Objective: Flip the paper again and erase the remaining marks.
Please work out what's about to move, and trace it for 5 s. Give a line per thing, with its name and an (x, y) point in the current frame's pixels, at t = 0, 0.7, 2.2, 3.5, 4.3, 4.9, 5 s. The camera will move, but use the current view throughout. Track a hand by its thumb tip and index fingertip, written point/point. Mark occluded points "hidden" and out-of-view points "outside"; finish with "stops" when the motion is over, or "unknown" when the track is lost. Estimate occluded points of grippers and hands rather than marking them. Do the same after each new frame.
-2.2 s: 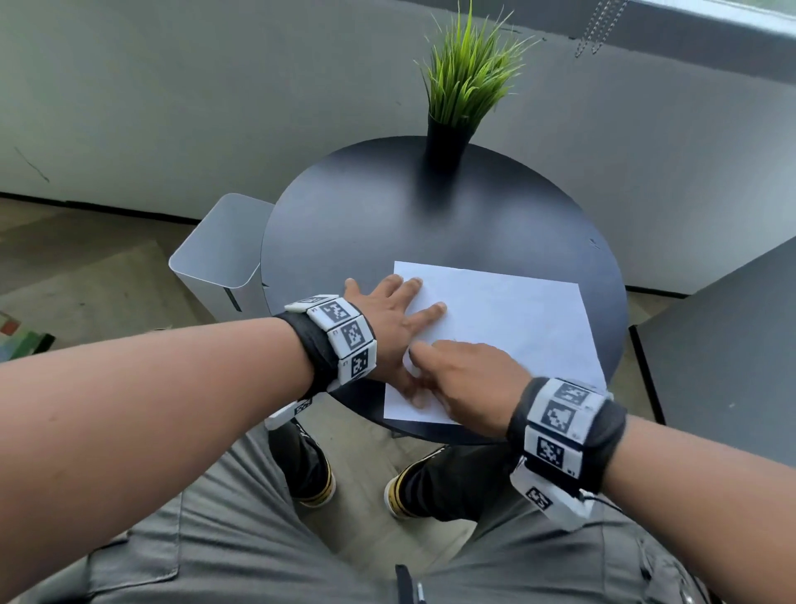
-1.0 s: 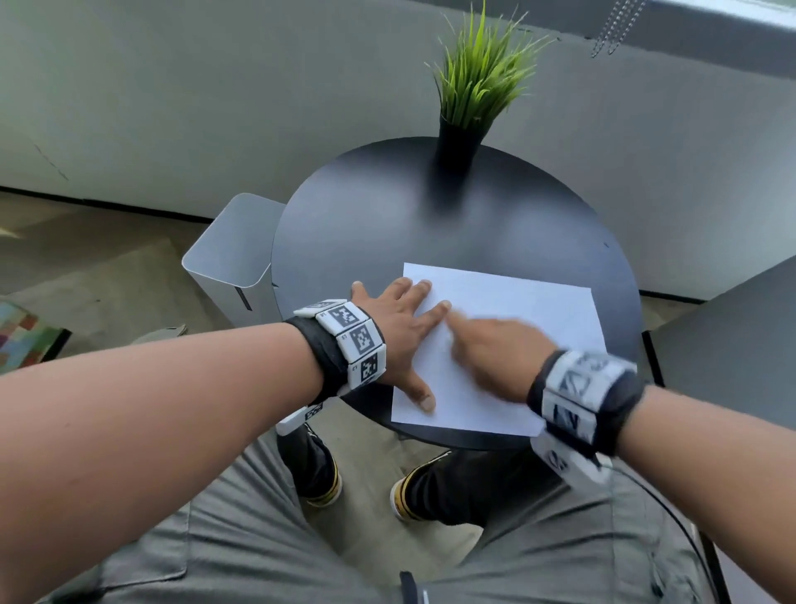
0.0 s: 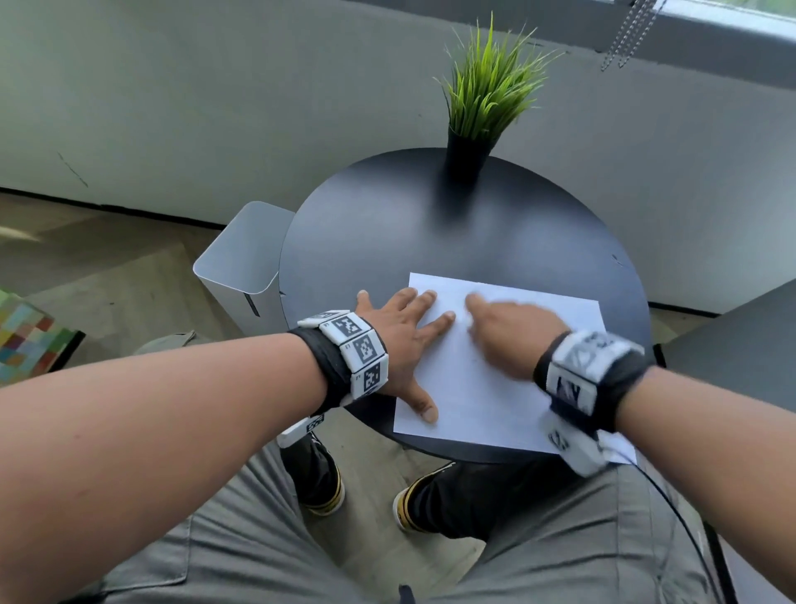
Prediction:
white sheet of paper: (510, 364) (508, 363) (496, 356) (491, 354) (495, 346) (479, 345) (480, 342)
small white eraser: hidden (511, 315) (517, 333) (515, 321) (572, 326) (612, 329) (613, 329)
left hand: (438, 418)/(449, 308) (438, 418)/(452, 316) (428, 409)/(466, 317) (429, 404)/(465, 314) (421, 402)/(443, 307) (403, 355)/(366, 320) (408, 355)/(367, 316)
right hand: (477, 322)/(482, 315) (514, 313)/(532, 318) (522, 337)/(531, 335) (516, 319)/(531, 319) (458, 388)/(447, 381) (618, 324)/(624, 318) (584, 316)/(585, 298)

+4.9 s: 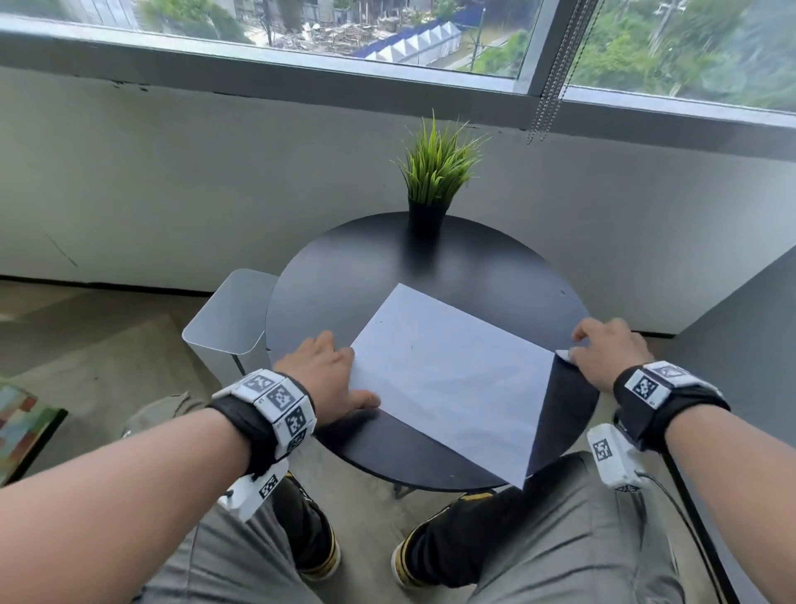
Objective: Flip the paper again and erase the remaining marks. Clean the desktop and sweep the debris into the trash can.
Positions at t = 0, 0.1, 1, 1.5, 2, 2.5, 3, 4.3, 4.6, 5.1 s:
white sheet of paper: (449, 380) (450, 377) (440, 308) (469, 241) (460, 270) (493, 267) (474, 267) (490, 277) (490, 277) (502, 277)
small white eraser: (565, 355) (561, 352) (520, 314) (481, 278) stops
left hand: (381, 396)/(346, 367) (386, 395)/(346, 364) (376, 251)/(399, 236) (369, 217)/(380, 213) (368, 282)/(379, 284) (401, 320)/(434, 276) (401, 294)/(428, 295) (423, 316)/(413, 284) (420, 359)/(421, 328) (416, 287)/(445, 256)
right hand: (569, 350)/(574, 344) (538, 346)/(538, 329) (502, 288)/(514, 246) (555, 252)/(548, 247) (524, 297)/(516, 296) (524, 311)/(532, 310) (547, 317)/(552, 320) (455, 364)/(461, 329) (453, 354)/(445, 326) (476, 348)/(467, 310)

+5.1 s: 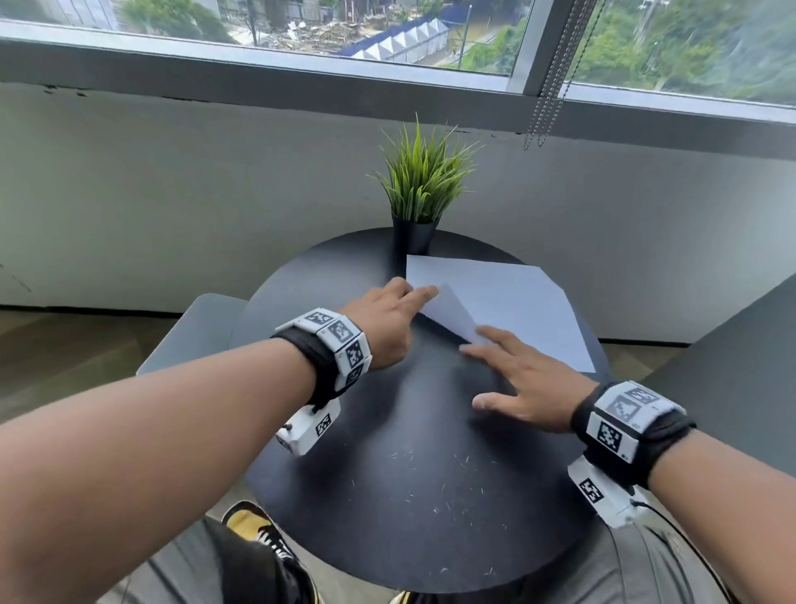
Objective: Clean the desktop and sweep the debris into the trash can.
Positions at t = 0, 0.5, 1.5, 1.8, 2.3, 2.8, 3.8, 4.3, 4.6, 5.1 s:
white sheet of paper: (501, 309) (503, 291) (503, 300) stops
left hand: (400, 325)/(433, 286) (407, 329)/(438, 318) (391, 444)/(389, 435) (397, 438)/(392, 419) (430, 398)/(419, 392) (403, 463)/(409, 454) (356, 479)/(327, 402) (361, 486)/(348, 428) (382, 479)/(361, 412) (412, 508)/(407, 486)
right hand: (473, 398)/(461, 350) (473, 362)/(475, 328) (428, 395)/(418, 363) (401, 480)/(387, 452) (458, 426)/(438, 404) (479, 421)/(462, 394) (432, 432)/(452, 381) (386, 531)/(391, 455) (416, 484)/(424, 427) (445, 520)/(476, 447)

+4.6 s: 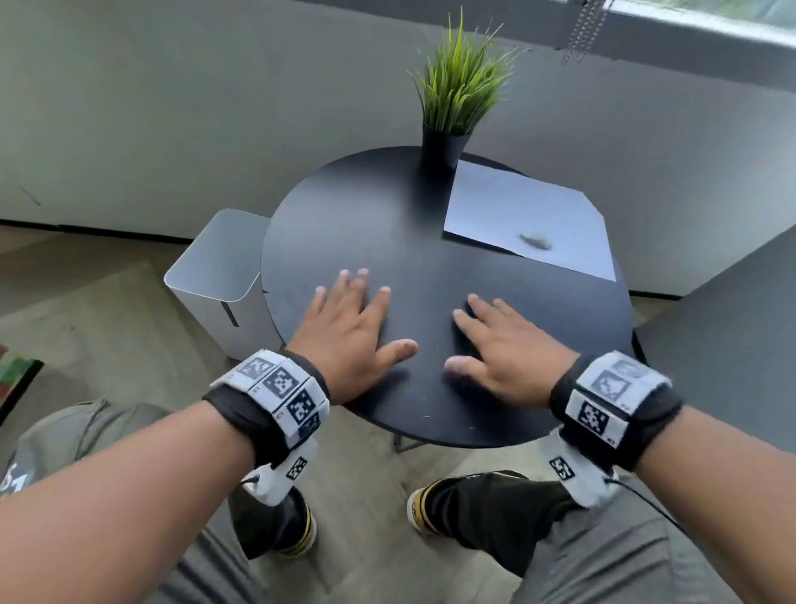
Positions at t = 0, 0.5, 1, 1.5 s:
left hand: (420, 348)/(394, 302) (450, 365)/(438, 363) (447, 363)/(446, 336) (223, 258)/(197, 250)
right hand: (447, 360)/(452, 319) (474, 387)/(500, 338) (452, 391)/(492, 353) (411, 392)/(410, 347)

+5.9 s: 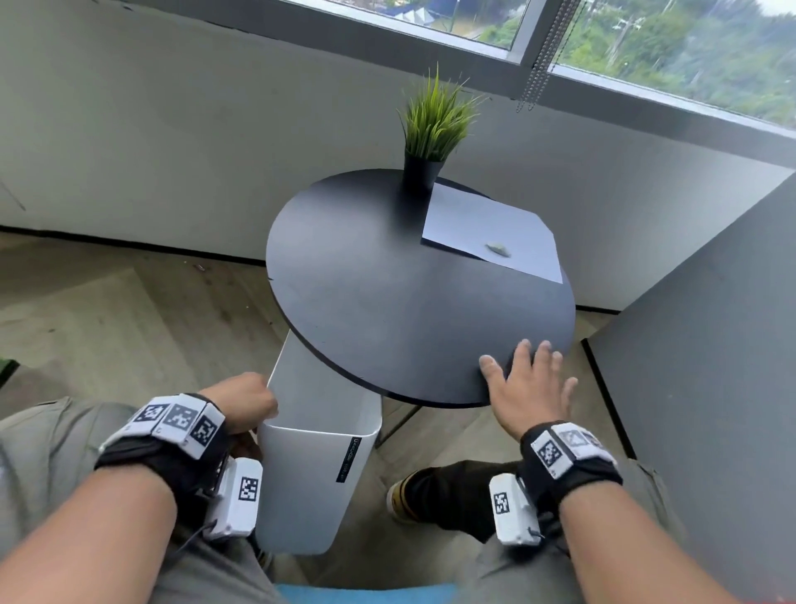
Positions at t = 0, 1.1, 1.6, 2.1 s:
white plastic trash can: (317, 442) (291, 430) (305, 420) (299, 419)
left hand: (269, 411)/(273, 414) (255, 403)/(265, 407) (255, 391)/(260, 398) (247, 395)/(251, 401)
right hand: (489, 357)/(526, 345) (293, 377)/(324, 330) (343, 361)/(348, 307) (309, 360)/(309, 319)

